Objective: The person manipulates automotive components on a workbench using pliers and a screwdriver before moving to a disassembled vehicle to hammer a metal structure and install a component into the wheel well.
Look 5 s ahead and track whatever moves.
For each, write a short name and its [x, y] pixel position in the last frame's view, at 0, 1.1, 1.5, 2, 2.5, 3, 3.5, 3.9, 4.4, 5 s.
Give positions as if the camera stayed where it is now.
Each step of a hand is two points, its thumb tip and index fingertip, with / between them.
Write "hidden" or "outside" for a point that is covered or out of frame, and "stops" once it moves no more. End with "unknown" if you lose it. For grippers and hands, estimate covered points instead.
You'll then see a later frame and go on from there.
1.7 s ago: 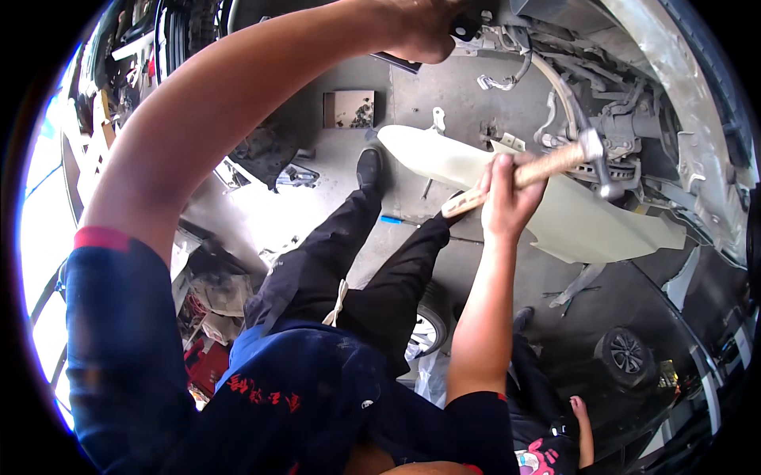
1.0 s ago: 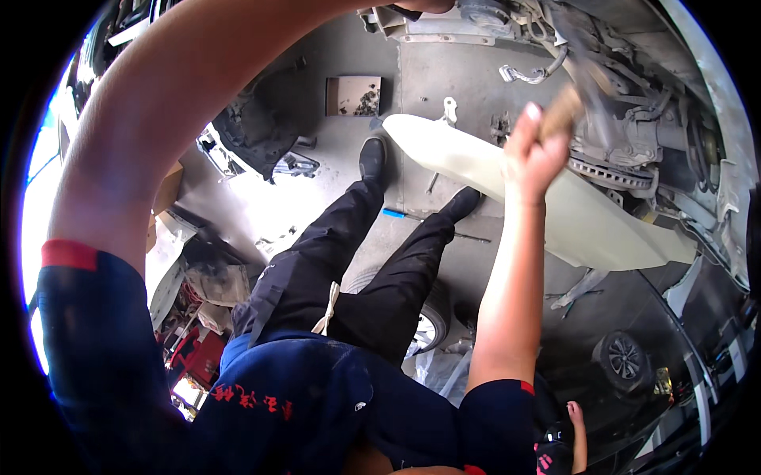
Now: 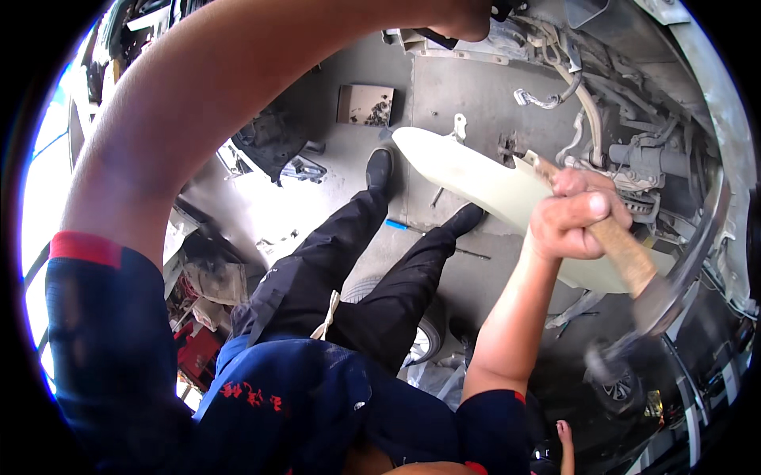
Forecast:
wooden-handled hammer: [621, 247] [625, 279] [609, 257] [488, 297] [485, 284] [472, 254] stops
curved black metal bracket: [442, 38] [464, 42] [469, 43] [496, 45] [487, 156] [529, 156] [583, 127] [569, 118] [571, 110] [574, 109]
left hand: [464, 11]/outside [476, 17]/outside [480, 18]/outside [504, 43]/[504, 6] [514, 105]/[494, 96] [519, 70]/[503, 81] [501, 54]/[507, 7] [491, 15]/outside [517, 31]/outside [518, 19]/[536, 6]
right hand: [582, 171]/[564, 176] [603, 173]/[581, 177] [582, 164]/[568, 169] [477, 294]/[479, 301] [466, 291]/[470, 287] [523, 225]/[532, 197] [584, 187]/[567, 185] [580, 171]/[559, 152] [580, 159]/[555, 142] [576, 152]/[554, 136]

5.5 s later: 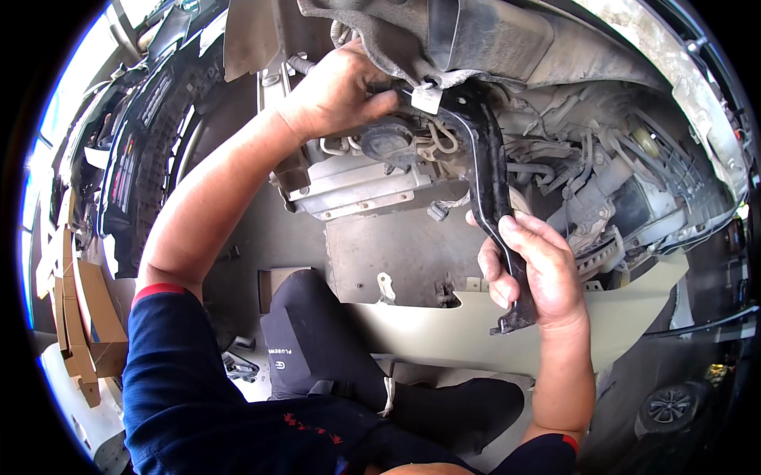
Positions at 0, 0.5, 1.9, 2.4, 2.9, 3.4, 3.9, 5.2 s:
left hand: [389, 93]/[397, 81] [392, 95]/[392, 85] [375, 101]/[382, 84] unknown
right hand: [514, 216]/[494, 229] [522, 214]/[497, 224] [522, 235]/[489, 214] [448, 316]/[437, 320] [386, 372]/[399, 362] [383, 321]/[389, 305] [357, 307]/[352, 289] [502, 111]/[502, 96]

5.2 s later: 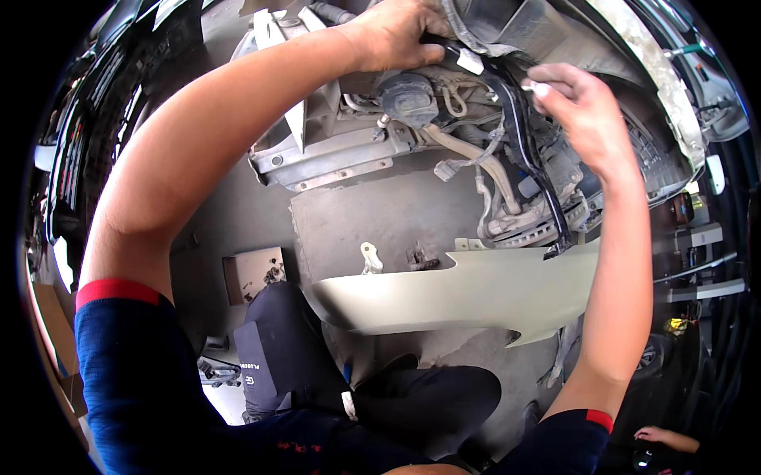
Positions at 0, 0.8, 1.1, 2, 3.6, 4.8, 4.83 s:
small silver bolt: [531, 87] [495, 69] [493, 68] [497, 68] [500, 67] hidden hidden
left hand: [433, 52]/[443, 49] [434, 60]/[450, 49] [434, 59]/[451, 49] [446, 58]/[461, 46] [441, 59]/[455, 45] stops
right hand: [536, 87]/[529, 75] [506, 68]/[504, 61] [500, 64]/[499, 62] [504, 60]/[507, 63] [503, 64]/[499, 68] stops

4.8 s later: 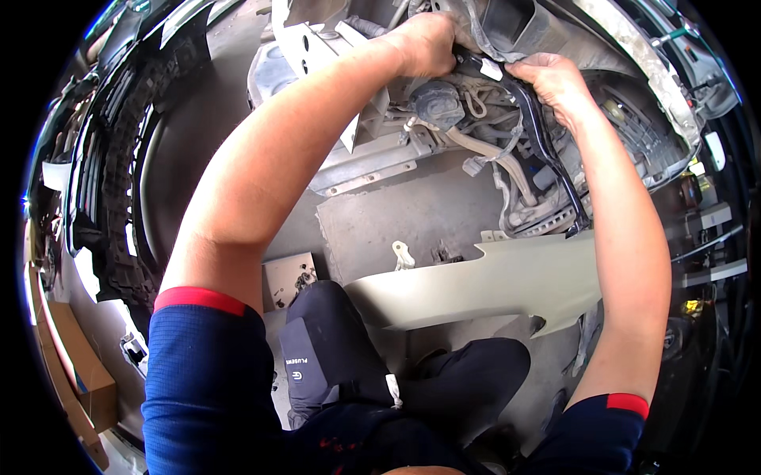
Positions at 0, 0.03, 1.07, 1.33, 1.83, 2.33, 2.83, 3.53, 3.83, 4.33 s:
curved black metal bracket: [535, 128] [534, 126] [548, 145] [546, 142] [544, 133] stops
left hand: [464, 59]/[478, 49] [462, 56]/[476, 49] [448, 66]/[459, 45] [455, 69]/[466, 44] [459, 72]/[466, 49] [464, 66]/[464, 48] stops

